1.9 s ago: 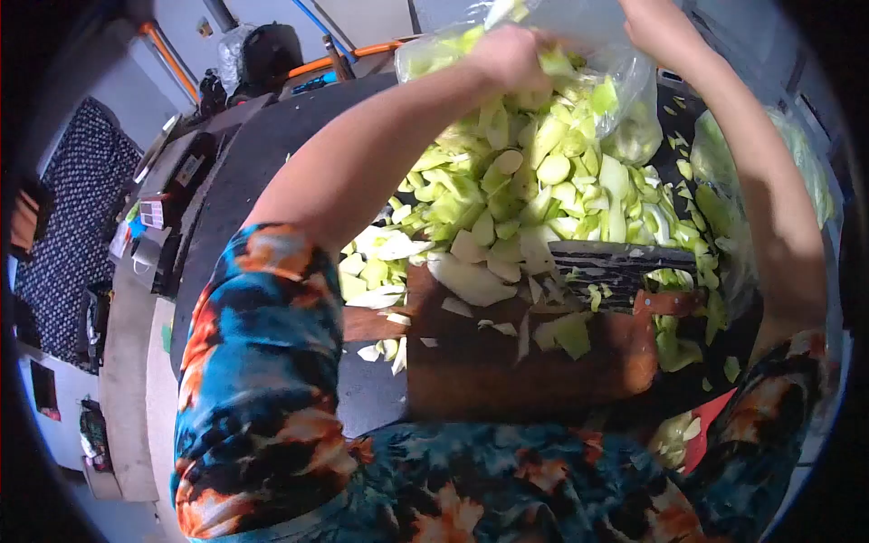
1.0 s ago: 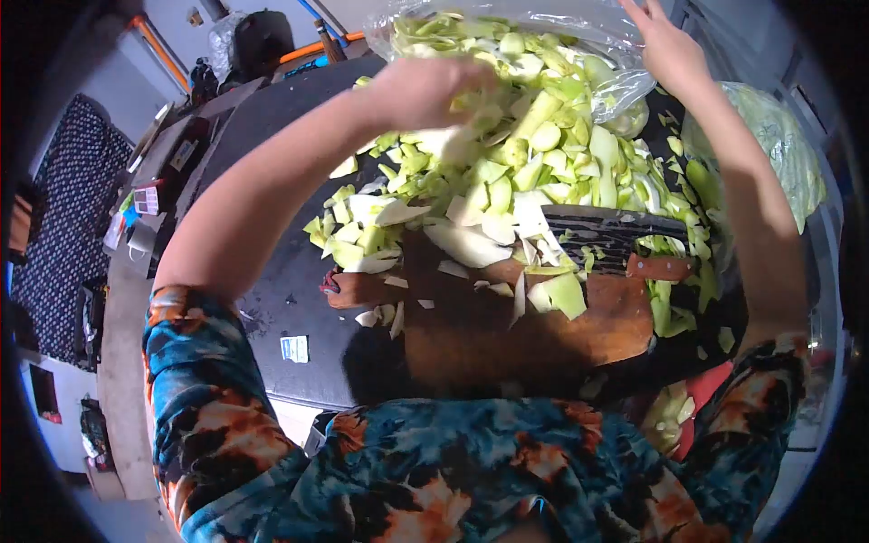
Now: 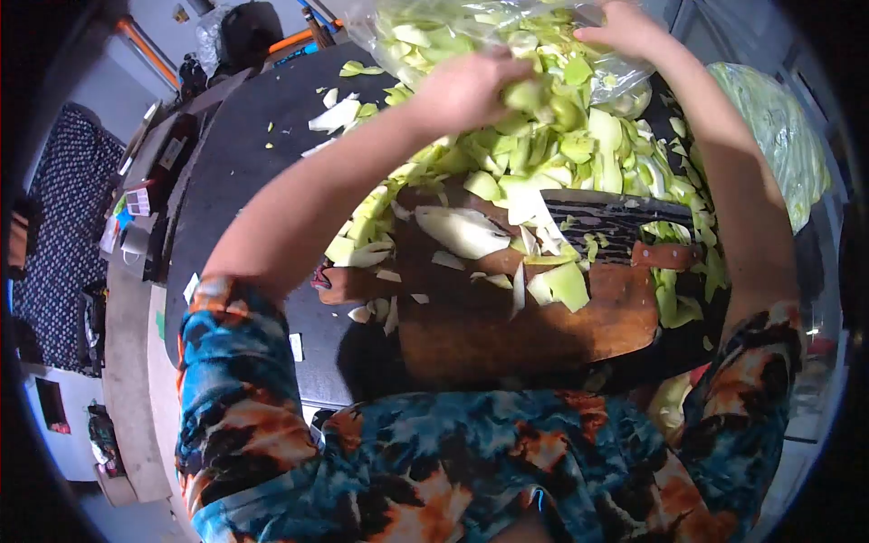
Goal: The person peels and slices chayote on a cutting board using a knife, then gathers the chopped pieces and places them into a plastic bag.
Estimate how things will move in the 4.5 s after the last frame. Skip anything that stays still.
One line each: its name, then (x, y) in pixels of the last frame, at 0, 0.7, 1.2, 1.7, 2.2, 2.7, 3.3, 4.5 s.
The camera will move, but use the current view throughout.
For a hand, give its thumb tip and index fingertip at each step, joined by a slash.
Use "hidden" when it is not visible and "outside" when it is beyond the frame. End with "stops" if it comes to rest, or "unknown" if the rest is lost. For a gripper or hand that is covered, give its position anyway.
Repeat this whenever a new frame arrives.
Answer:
green chayote: (710, 170) (710, 170) (717, 146) (483, 243) (276, 232) (283, 236) (402, 192) (380, 254)
striped cleaver with wooden handle: (614, 227) (614, 227) (614, 227) (614, 227) (611, 204) (510, 250) (367, 317) (614, 125)
clear plastic bag of peelings: (496, 38) (506, 56) stops
left hand: (510, 102)/(531, 76) (487, 152)/(502, 105) (380, 262)/(378, 218) (506, 300)/(458, 194) (232, 221)/(282, 203) (237, 225)/(288, 206) (409, 299)/(390, 245) (364, 262)/(328, 210)
right hand: (585, 36)/(587, 5) (750, 206)/(752, 208) (713, 169)/(732, 142) (548, 309)/(565, 222) (667, 278)/(681, 251) (579, 295)/(587, 268) (434, 432)/(465, 386) (650, 222)/(644, 228)

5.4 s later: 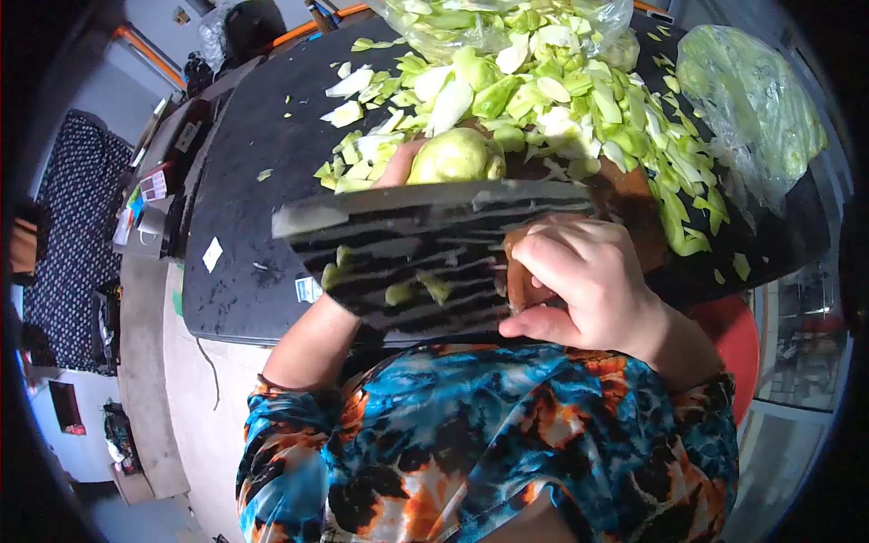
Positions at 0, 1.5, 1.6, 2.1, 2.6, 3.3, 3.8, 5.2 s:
green chayote: (456, 163) (427, 127) (437, 131) (425, 122) (419, 118) (424, 172) (416, 168) (409, 158)
striped cleaver with wooden handle: (428, 255) (411, 216) (415, 215) (423, 180) (426, 189) (535, 55) (480, 99) (550, 19)
left hand: (463, 197)/(438, 142) (415, 169)/(416, 140) (428, 178)/(425, 138) (445, 180)/(428, 134) (395, 160)/(441, 152) (346, 146)/(434, 133) (366, 151)/(434, 133) (327, 142)/(440, 129)
right hand: (493, 330)/(528, 287) (469, 282)/(506, 226) (466, 276)/(508, 224) (472, 245)/(521, 199) (477, 252)/(522, 207) (549, 84)/(582, 114) (502, 151)/(552, 154) (575, 68)/(598, 95)

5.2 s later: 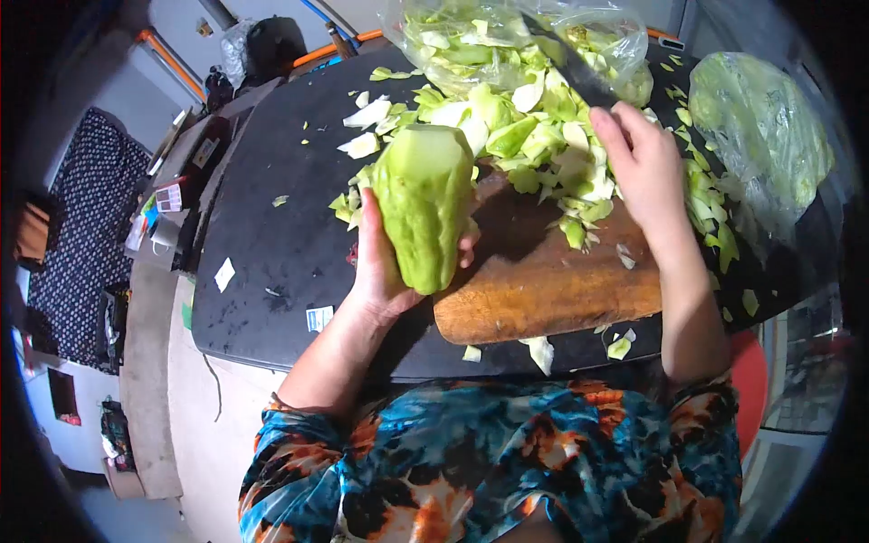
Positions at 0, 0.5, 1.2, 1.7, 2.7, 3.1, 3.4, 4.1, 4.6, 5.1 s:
green chayote: (424, 204) (433, 206) (405, 218) (408, 217) (517, 200) (528, 184) (472, 192) (441, 161) (447, 177) (472, 188)
striped cleaver with wooden handle: (568, 61) (518, 122) (548, 91) (517, 113) (562, 70) (560, 71) (514, 120) (472, 212) (539, 80) (520, 54)
left hand: (342, 184)/(455, 174) (364, 177)/(462, 180) (371, 193)/(444, 191) (403, 197)/(457, 194) (530, 195)/(490, 157) (530, 198)/(512, 181) (444, 162)/(480, 160) (390, 168)/(449, 156) (403, 171)/(449, 156) (456, 190)/(486, 179)
right hand: (591, 114)/(613, 140) (534, 169)/(572, 181) (576, 122)/(595, 149) (537, 169)/(580, 180) (595, 123)/(604, 158) (593, 136)/(605, 156) (542, 193)/(567, 185) (476, 265)/(539, 241) (562, 138)/(589, 162) (528, 101)/(556, 101)

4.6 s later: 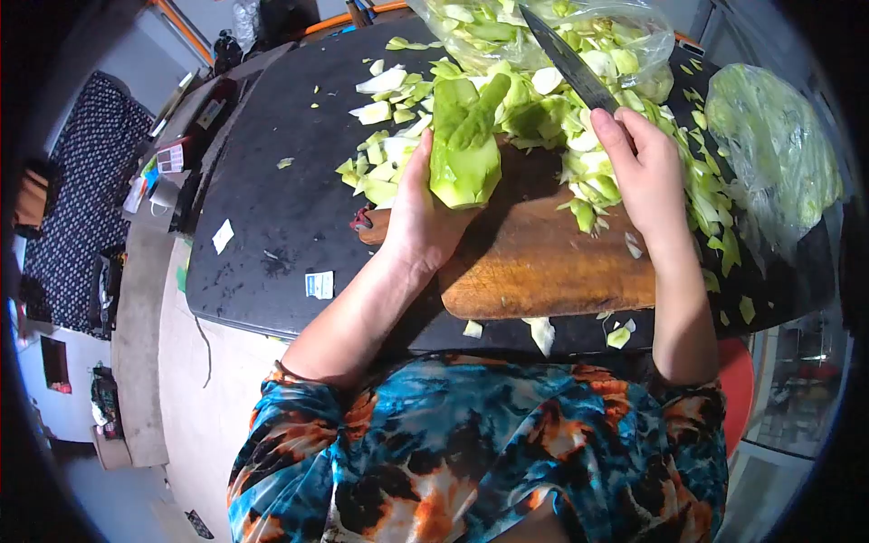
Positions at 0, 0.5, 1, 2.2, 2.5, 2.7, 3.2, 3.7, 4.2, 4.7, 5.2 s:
green chayote: (464, 147) (490, 160) (465, 160) (484, 176) (478, 169) (479, 165) (482, 153) (484, 159) (490, 179) (485, 176) (507, 205)
striped cleaver with wooden handle: (568, 61) (548, 35) (441, 276) (568, 70) (552, 102) (475, 188) (479, 247) (473, 254) (558, 83) (476, 281) (540, 126)
left hand: (421, 136)/(467, 126) (476, 158)/(504, 153) (430, 140)/(491, 152) (440, 155)/(502, 155) (444, 149)/(494, 148) (446, 156)/(515, 171) (434, 153)/(495, 158) (442, 153)/(512, 165) (454, 146)/(514, 159) (453, 151)/(511, 159) (474, 167)/(530, 178)
right hand: (586, 119)/(608, 147) (553, 81)/(580, 84) (464, 352)/(526, 310) (579, 101)/(615, 135) (580, 162)/(612, 188) (492, 258)/(551, 235) (495, 328)/(557, 274) (482, 333)/(547, 283) (595, 127)/(610, 156) (494, 359)/(557, 308) (568, 174)/(598, 190)

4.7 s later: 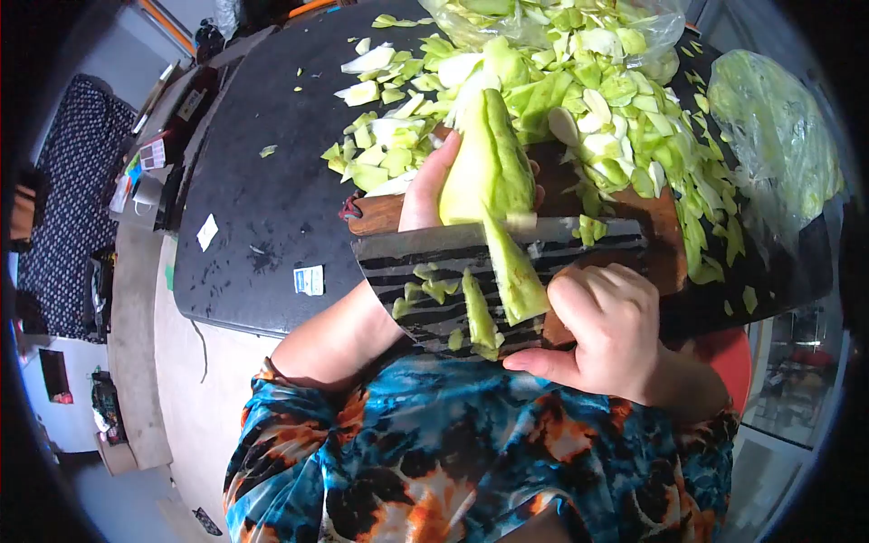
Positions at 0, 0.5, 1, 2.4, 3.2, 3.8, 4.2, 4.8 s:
green chayote: (489, 163) (514, 195) (492, 151) (477, 154) (479, 123) (478, 167) (481, 166) (485, 164)
striped cleaver with wooden handle: (482, 282) (550, 107) (488, 253) (487, 258) (500, 198) (539, 149) (499, 275) (501, 274)
left hand: (453, 134)/(518, 143) (477, 153)/(537, 164) (454, 132)/(520, 142) (429, 129)/(503, 146) (431, 133)/(510, 145) (426, 136)/(495, 137) (426, 128)/(501, 138) (433, 132)/(507, 140)
right hand: (504, 368)/(571, 310) (583, 162)/(612, 179) (514, 338)/(581, 290) (507, 339)/(571, 287) (539, 263)/(595, 236) (576, 227)/(622, 225) (523, 360)/(581, 302) (519, 358)/(579, 303)

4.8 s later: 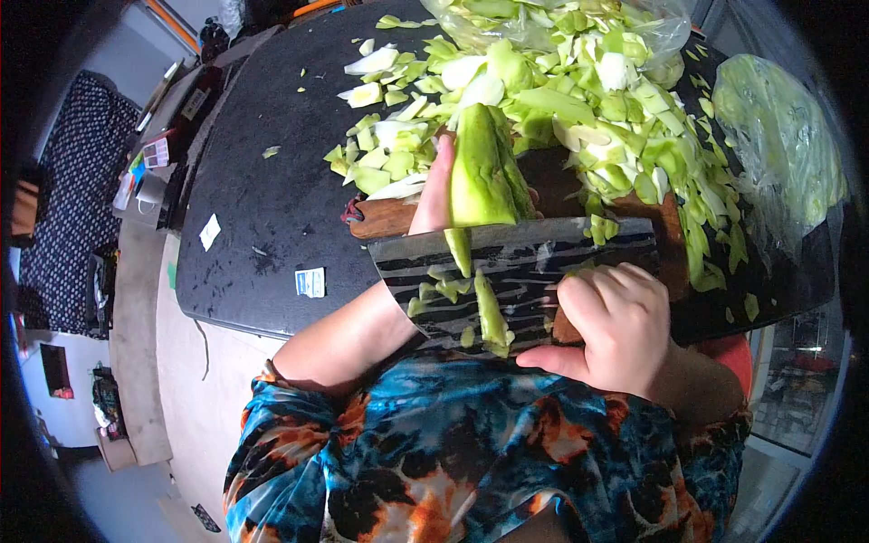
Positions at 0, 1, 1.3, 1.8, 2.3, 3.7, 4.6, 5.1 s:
green chayote: (486, 170) (506, 207) (493, 189) (496, 150) (501, 183) (475, 170) (481, 173) (462, 193)
striped cleaver with wooden handle: (500, 282) (550, 132) (568, 73) (511, 249) (582, 68) (581, 50) (583, 68) (525, 176)
left hand: (434, 137)/(509, 146) (470, 159)/(529, 171) (450, 146)/(516, 158) (455, 154)/(512, 158) (455, 150)/(519, 157) (432, 144)/(500, 153) (425, 151)/(502, 155) (402, 145)/(487, 142)
right hand: (516, 367)/(578, 312) (559, 179)/(603, 191) (607, 130)/(624, 160) (523, 330)/(576, 291) (604, 106)/(631, 131) (611, 93)/(632, 122) (600, 102)/(630, 127) (565, 252)/(605, 236)

